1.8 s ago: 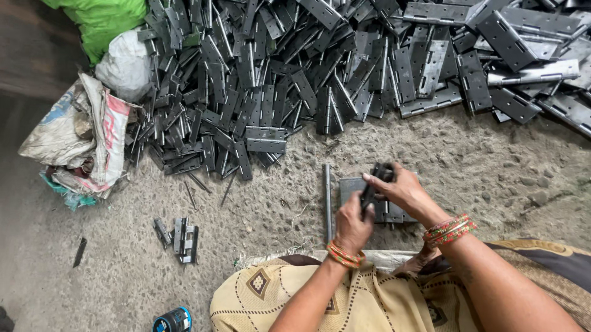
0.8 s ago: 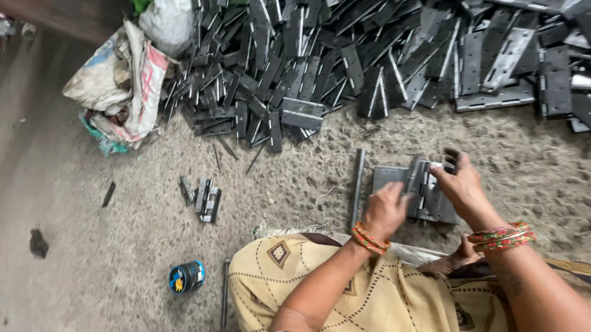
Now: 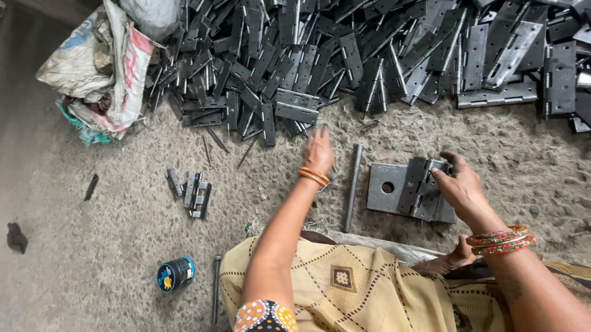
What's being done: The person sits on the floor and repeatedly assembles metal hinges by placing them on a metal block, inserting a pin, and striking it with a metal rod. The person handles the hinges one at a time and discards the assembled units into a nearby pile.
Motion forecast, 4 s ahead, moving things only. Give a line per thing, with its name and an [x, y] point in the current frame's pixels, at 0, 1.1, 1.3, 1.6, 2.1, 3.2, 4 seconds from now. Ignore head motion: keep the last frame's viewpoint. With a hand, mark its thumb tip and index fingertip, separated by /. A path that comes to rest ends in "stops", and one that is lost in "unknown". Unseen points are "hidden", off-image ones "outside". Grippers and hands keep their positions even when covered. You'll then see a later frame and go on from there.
dark steel hinge: [296, 113] [308, 149] [311, 145] [322, 115] [392, 175] [421, 187] [419, 188]
left hand: [332, 149]/[327, 130] [307, 148]/[307, 150] [313, 146]/[316, 148] [328, 141]/[325, 134] [381, 190]/[373, 183] [405, 200]/[400, 187] [310, 125]/[302, 109]
right hand: [434, 171]/[443, 154] [434, 170]/[441, 153] [434, 168]/[440, 151] [433, 169]/[440, 154] [431, 166]/[438, 150] [430, 179]/[430, 157] [438, 176]/[438, 161]

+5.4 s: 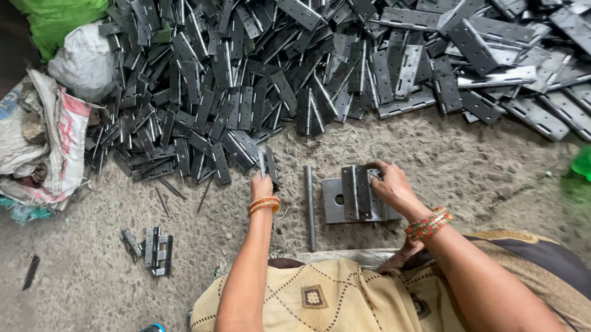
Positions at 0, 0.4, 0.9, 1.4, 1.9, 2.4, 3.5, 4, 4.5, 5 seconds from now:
dark steel hinge: [268, 166] [322, 184] [319, 185] [323, 186] [324, 183] [369, 217] [366, 233] [361, 225] [331, 192] [376, 193]
stack of steel hinges: [369, 195] [369, 195] [369, 195] [369, 195] [369, 195] [369, 195] [369, 195] [369, 195] [369, 195] [393, 201]
left hand: [268, 170]/[271, 171] [322, 192]/[317, 193] [324, 196]/[318, 199] [328, 196]/[324, 199] [324, 191]/[321, 193] [363, 230]/[363, 225] [363, 243]/[369, 235] [359, 239]/[361, 232] [338, 202]/[335, 199] [365, 203]/[362, 199]
right hand: [373, 177]/[369, 165] [385, 180]/[381, 169] [398, 188]/[390, 175] [402, 192]/[393, 178] [398, 196]/[392, 181] [372, 207]/[371, 200] [368, 239]/[362, 229] [383, 210]/[388, 194] [419, 177]/[418, 173] [419, 170]/[418, 180]

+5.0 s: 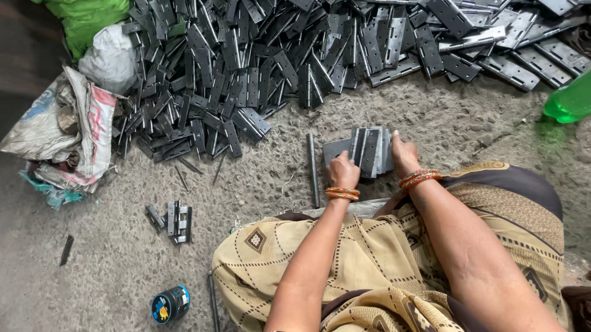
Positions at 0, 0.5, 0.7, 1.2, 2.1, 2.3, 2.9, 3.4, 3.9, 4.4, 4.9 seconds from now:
stack of steel hinges: [371, 152] [384, 147] [383, 151] [384, 143] [354, 135] [355, 137] [354, 141] [352, 140] [355, 136] [362, 138] [362, 139]
steel striking rod: [313, 170] [313, 170] [313, 170] [313, 170] [313, 170] [313, 170] [313, 170] [310, 166] [300, 160] [246, 122] [330, 114]
left hand: [350, 161]/[348, 158] [387, 172]/[374, 154] [387, 178]/[375, 162] [384, 163]/[369, 150] [352, 153]/[338, 140] [351, 155]/[341, 141] [312, 176]/[307, 166] [317, 193]/[307, 185] [305, 176]/[300, 183] [263, 160]/[273, 155] [329, 160]/[332, 159]
right hand: [394, 132]/[395, 143] [374, 138]/[405, 146] [377, 148]/[396, 155] [379, 143]/[395, 143] [349, 155]/[355, 127] [349, 159]/[349, 131] [349, 158]/[350, 143] [348, 159]/[348, 144] [347, 158]/[349, 139] [344, 158]/[344, 140] [344, 158]/[344, 142]

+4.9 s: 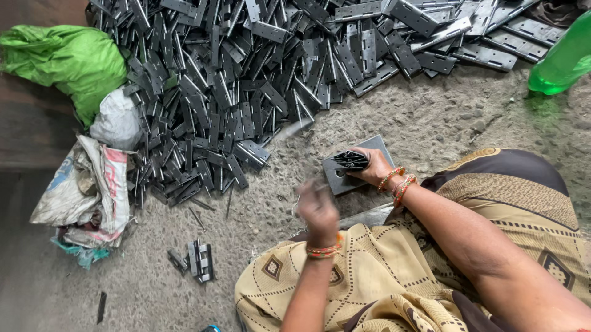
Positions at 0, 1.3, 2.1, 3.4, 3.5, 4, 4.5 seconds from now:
steel striking rod: [300, 157] [300, 158] [270, 165] [343, 175] [340, 176] [345, 164] [315, 166]
left hand: [323, 186]/[328, 184] [312, 194]/[319, 187] [293, 198]/[299, 189] [348, 198]/[347, 199] [340, 195]/[341, 198] [346, 191]/[340, 184] [322, 203]/[324, 199]

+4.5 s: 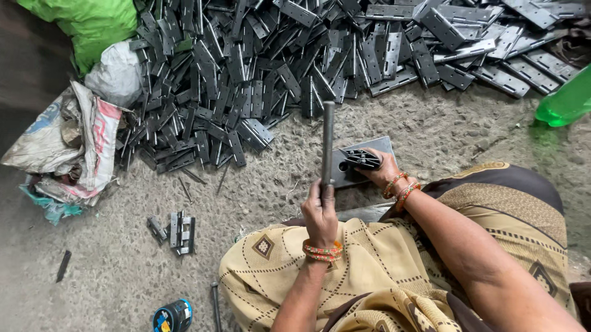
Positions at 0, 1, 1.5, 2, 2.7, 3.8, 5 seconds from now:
steel striking rod: [328, 150] [349, 158] [300, 160] [287, 177] [300, 167] stops
left hand: [329, 187]/[330, 185] [343, 184]/[342, 186] [304, 179]/[315, 185] [302, 182]/[303, 189] [354, 170]/[336, 150] [319, 165]/[336, 168] [326, 177]/[335, 180]
right hand: [356, 170]/[357, 153] [356, 169]/[356, 152] [356, 171]/[357, 153] [356, 171]/[357, 151] [356, 169]/[363, 149] [372, 155]/[366, 154] outside

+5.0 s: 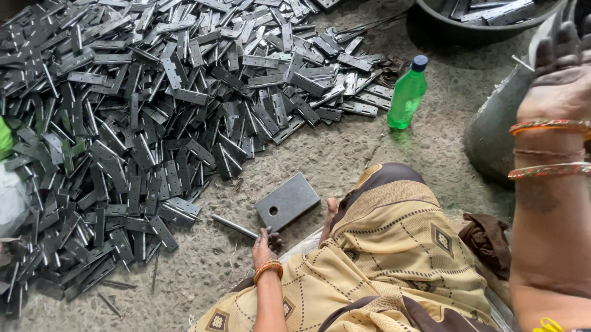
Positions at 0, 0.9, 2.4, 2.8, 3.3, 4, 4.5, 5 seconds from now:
dark steel hinge: hidden hidden [207, 186] [248, 206] [265, 200] [259, 202] [230, 185] [236, 203]
left hand: [260, 229]/[269, 228] [253, 220]/[254, 220] [211, 196]/[209, 196] [248, 214]/[236, 211] [273, 209]/[264, 215] [256, 209]/[264, 212] [236, 199]/[241, 198] [241, 217]/[248, 218]
right hand: outside [281, 177]/[282, 173] [265, 195]/[268, 189] [260, 195]/[264, 189] [256, 196]/[265, 193] [255, 197]/[256, 188] [264, 161]/[260, 166] [265, 160]/[263, 166]

